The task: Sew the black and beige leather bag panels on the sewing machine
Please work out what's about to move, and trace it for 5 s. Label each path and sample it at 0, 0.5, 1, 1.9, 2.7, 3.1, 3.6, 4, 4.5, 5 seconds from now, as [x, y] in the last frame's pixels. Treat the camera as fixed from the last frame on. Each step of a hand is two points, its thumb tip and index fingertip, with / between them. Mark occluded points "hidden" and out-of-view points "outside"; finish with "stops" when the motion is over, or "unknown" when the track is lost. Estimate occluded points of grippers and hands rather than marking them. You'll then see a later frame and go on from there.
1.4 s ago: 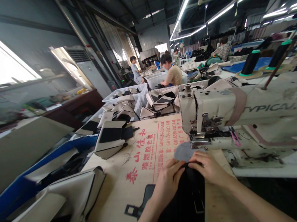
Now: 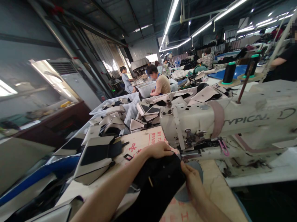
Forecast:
black and beige leather bag with buckle strap: [155, 185] [160, 172] [153, 167] [148, 155] [149, 157] [149, 156] [148, 157] [148, 157] [148, 157] [146, 154]
right hand: [182, 163]/[175, 167] [183, 155]/[179, 158] [184, 156]/[179, 158] [182, 156]/[178, 158] [183, 156]/[182, 163] unknown

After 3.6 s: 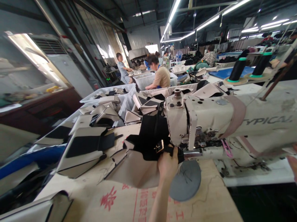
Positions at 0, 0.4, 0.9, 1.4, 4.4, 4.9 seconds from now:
black and beige leather bag with buckle strap: [144, 153] [143, 153] [144, 153] [142, 149] [99, 177] [92, 192]
left hand: [175, 148]/[176, 151] [175, 149]/[175, 152] [175, 149]/[176, 152] [175, 147]/[174, 154] [128, 169]/[129, 169] [126, 183]/[130, 191]

